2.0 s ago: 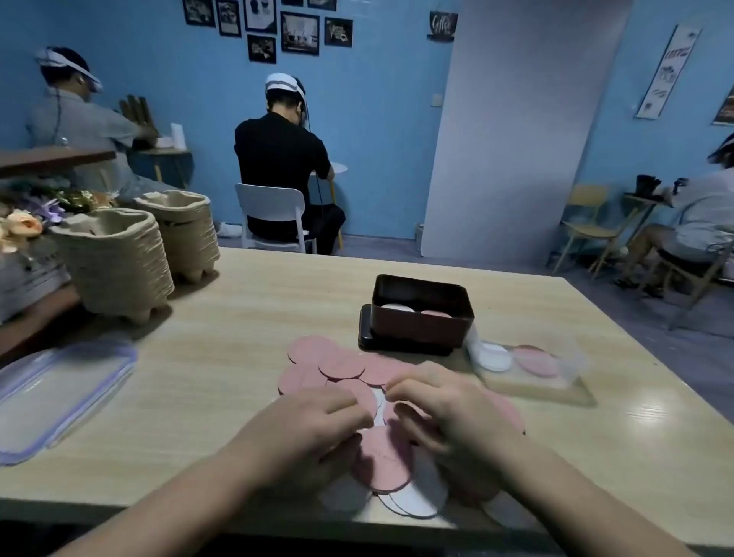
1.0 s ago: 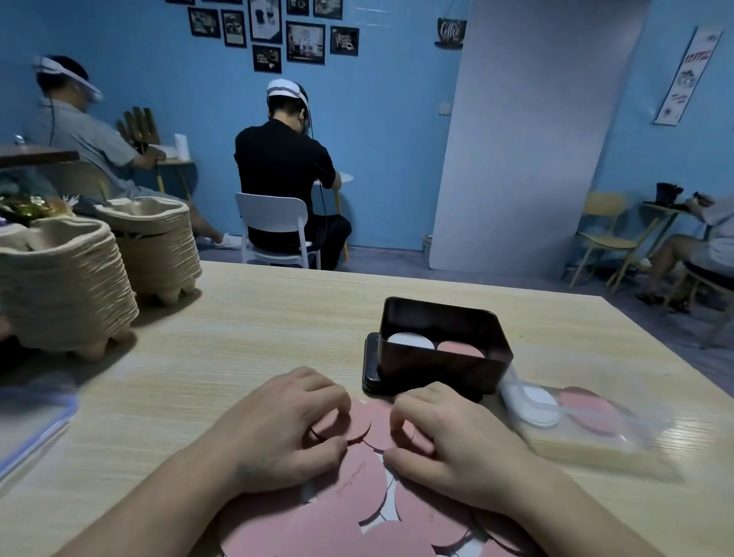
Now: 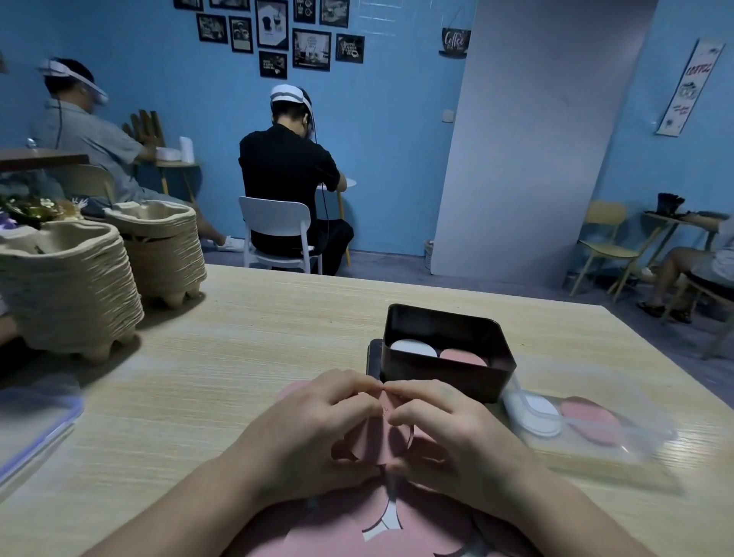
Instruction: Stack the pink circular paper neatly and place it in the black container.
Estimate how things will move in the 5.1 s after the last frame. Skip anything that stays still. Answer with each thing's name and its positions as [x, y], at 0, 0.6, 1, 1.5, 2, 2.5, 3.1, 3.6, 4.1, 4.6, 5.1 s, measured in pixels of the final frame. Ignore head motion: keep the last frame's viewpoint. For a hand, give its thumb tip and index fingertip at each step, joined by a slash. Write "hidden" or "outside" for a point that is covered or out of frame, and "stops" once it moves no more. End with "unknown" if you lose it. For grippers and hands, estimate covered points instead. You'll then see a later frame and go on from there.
pink paper circle stack: [382, 428] [394, 420] [395, 426] [409, 430] [416, 429] [415, 430] [404, 431] [395, 423] [394, 425] [391, 436] [354, 414]
pink paper circle: [355, 458] [355, 458] [355, 458] [355, 458] [353, 443] [351, 417] [380, 423] hidden hidden hidden hidden
left hand: [381, 468]/[382, 412] [369, 434]/[364, 410] [378, 449]/[370, 416] [334, 432]/[334, 418] [324, 475]/[370, 425] [347, 450]/[348, 412] [373, 452]/[360, 419] [388, 447]/[369, 414] [377, 452]/[371, 415] [355, 441]/[363, 408] [286, 445]/[284, 423]
right hand: [386, 456]/[395, 423] [397, 450]/[409, 427] [392, 459]/[404, 425] [406, 464]/[417, 432] [414, 465]/[424, 433] [410, 466]/[422, 435] [390, 466]/[391, 414] [391, 456]/[406, 431] [391, 464]/[397, 421] [383, 469]/[396, 433] [350, 448]/[360, 414]

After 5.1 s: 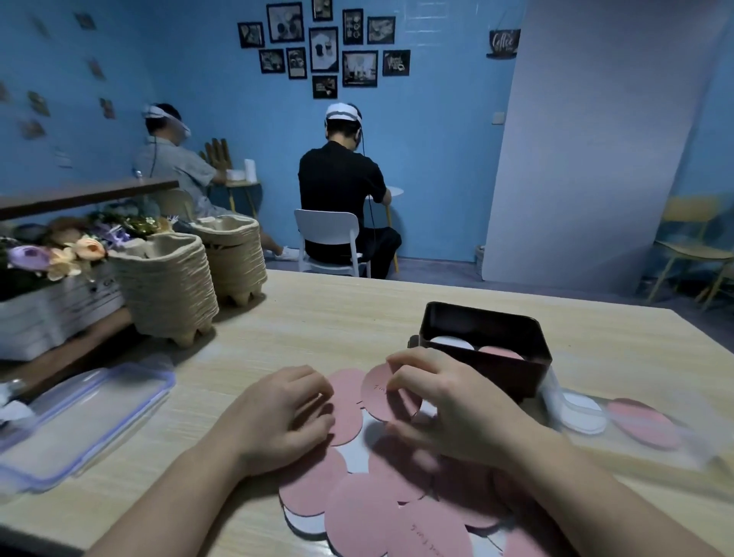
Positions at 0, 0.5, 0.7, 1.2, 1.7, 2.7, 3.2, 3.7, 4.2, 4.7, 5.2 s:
pink paper circle stack: [390, 393] [400, 414] [401, 411] [398, 411] [384, 399] [393, 411] [412, 408] [414, 409] [406, 400] [402, 393] [403, 392]
pink paper circle: [339, 420] [337, 422] [336, 418] [365, 400] hidden hidden hidden hidden hidden hidden hidden
pink paper circle: [347, 385] [347, 385] [347, 385] [347, 385] [347, 385] [347, 385] [351, 385] [360, 380] [390, 395] hidden hidden
left hand: [332, 418]/[330, 401] [346, 446]/[338, 393] [341, 440]/[332, 399] [367, 423]/[358, 383] [371, 426]/[361, 389] [377, 437]/[375, 404] [349, 401]/[359, 361] [358, 403]/[359, 369] [392, 422]/[377, 385] [394, 416]/[379, 389] [391, 418]/[383, 387]
right hand: [386, 424]/[396, 396] [399, 449]/[400, 413] [400, 447]/[401, 413] [388, 437]/[380, 382] [393, 430]/[394, 400] [391, 447]/[398, 412] [409, 443]/[416, 408] [409, 441]/[420, 410] [401, 431]/[396, 375] [401, 421]/[414, 399] [402, 419]/[415, 397]

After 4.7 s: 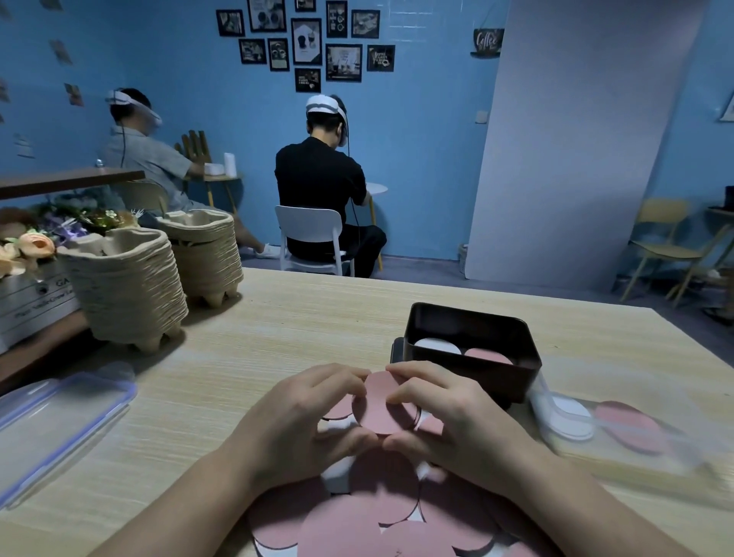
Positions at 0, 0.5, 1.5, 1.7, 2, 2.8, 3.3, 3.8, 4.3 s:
pink paper circle stack: [385, 403] [386, 402] [391, 411] [395, 403] [453, 347] [494, 336] [488, 353] stops
left hand: [376, 429]/[361, 399] [374, 430]/[365, 397] [379, 438]/[373, 401] [382, 429]/[374, 400] [397, 373]/[397, 354] [409, 384]/[417, 356] [396, 378]/[406, 358] [306, 399]/[314, 383] [327, 413]/[333, 368]
right hand: [385, 434]/[398, 409] [386, 433]/[399, 407] [389, 444]/[404, 417] [392, 435]/[408, 409] [456, 377]/[475, 360] [483, 353]/[508, 340] [493, 338]/[506, 339] [376, 393]/[386, 397] [376, 428]/[381, 421]

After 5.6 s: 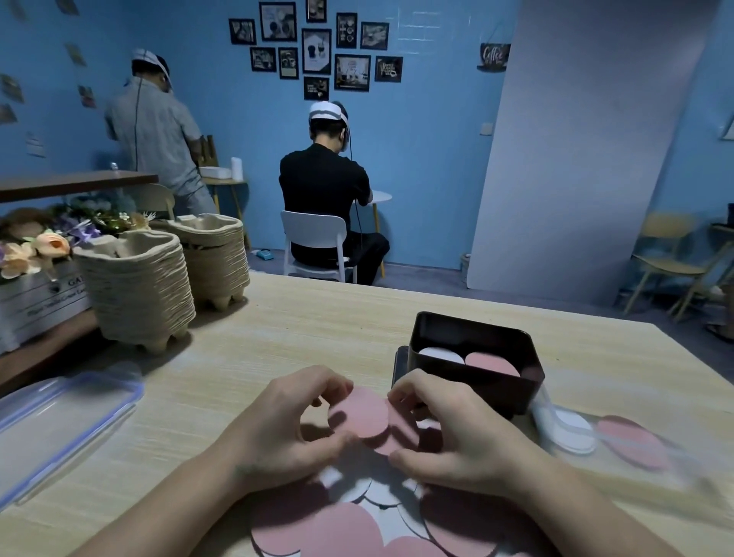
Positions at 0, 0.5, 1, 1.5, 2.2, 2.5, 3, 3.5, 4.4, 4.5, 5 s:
pink paper circle stack: [396, 433] [379, 417] [380, 419] [383, 416] [370, 451] [365, 469] [370, 458] [382, 455] [361, 445] [364, 445] [365, 452]
pink paper circle: [287, 519] [287, 519] [287, 519] [287, 519] [287, 519] [292, 517] [286, 495] [343, 452] hidden hidden hidden
left hand: [351, 432]/[349, 401] [366, 452]/[361, 423] [374, 449]/[373, 417] [361, 435]/[354, 418] [315, 460]/[318, 444] [266, 490]/[294, 461] [276, 519]/[290, 457] [354, 480]/[342, 417] [352, 478]/[344, 422] [354, 480]/[346, 426] [359, 486]/[353, 433]
right hand: [396, 451]/[397, 411] [385, 446]/[395, 405] [380, 459]/[382, 410] [385, 450]/[393, 421] [372, 495]/[381, 461] [367, 514]/[375, 472] [370, 503]/[380, 463] [372, 492]/[366, 426] [367, 481]/[383, 450] [363, 482]/[367, 435] [364, 492]/[374, 458]

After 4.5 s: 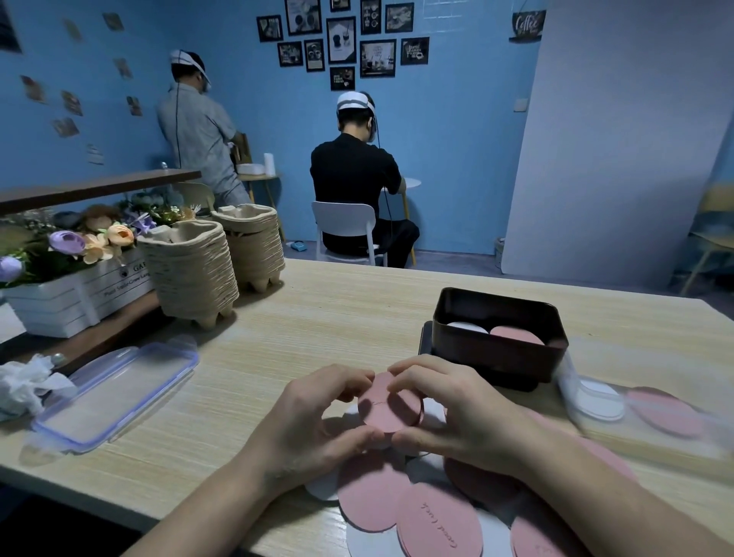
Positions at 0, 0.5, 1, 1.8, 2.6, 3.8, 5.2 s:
pink paper circle stack: [390, 403] [391, 409] [412, 413] [414, 406] [401, 399] [400, 398] [490, 445]
pink paper circle: [373, 490] [373, 490] [372, 485] [364, 426] [388, 397] hidden hidden
left hand: [381, 431]/[373, 385] [386, 437]/[379, 392] [362, 467]/[368, 437] [376, 465]/[370, 394] [391, 428]/[373, 406] [392, 427]/[387, 393] [414, 467]/[414, 448]
right hand: [389, 433]/[393, 394] [390, 440]/[399, 413] [409, 444]/[423, 419] [411, 441]/[424, 415] [399, 433]/[411, 405] [404, 432]/[416, 404] [487, 485]/[506, 453]

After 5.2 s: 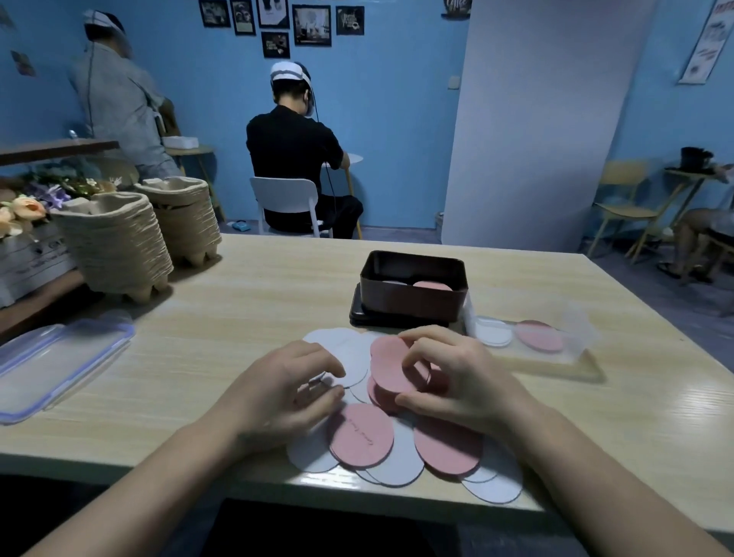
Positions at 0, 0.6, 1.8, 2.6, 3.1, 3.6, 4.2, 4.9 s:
pink paper circle stack: [400, 368] [403, 374] [393, 362] [389, 365] [406, 325] [442, 262] [439, 270] [431, 276]
pink paper circle with writing: [360, 434] [358, 429] [391, 362] hidden hidden hidden hidden hidden
left hand: [341, 392]/[341, 378] [355, 453]/[361, 406] [375, 382]/[367, 361] [381, 390]/[369, 370] [392, 346]/[387, 317] [390, 289]/[391, 281] [385, 298]/[388, 285] [377, 304]/[376, 299]
right hand: [397, 396]/[413, 373] [400, 404]/[413, 378] [392, 390]/[410, 373] [387, 393]/[400, 371] [403, 350]/[417, 334] [441, 277]/[454, 269] [428, 287]/[448, 276] [449, 284]/[457, 292]

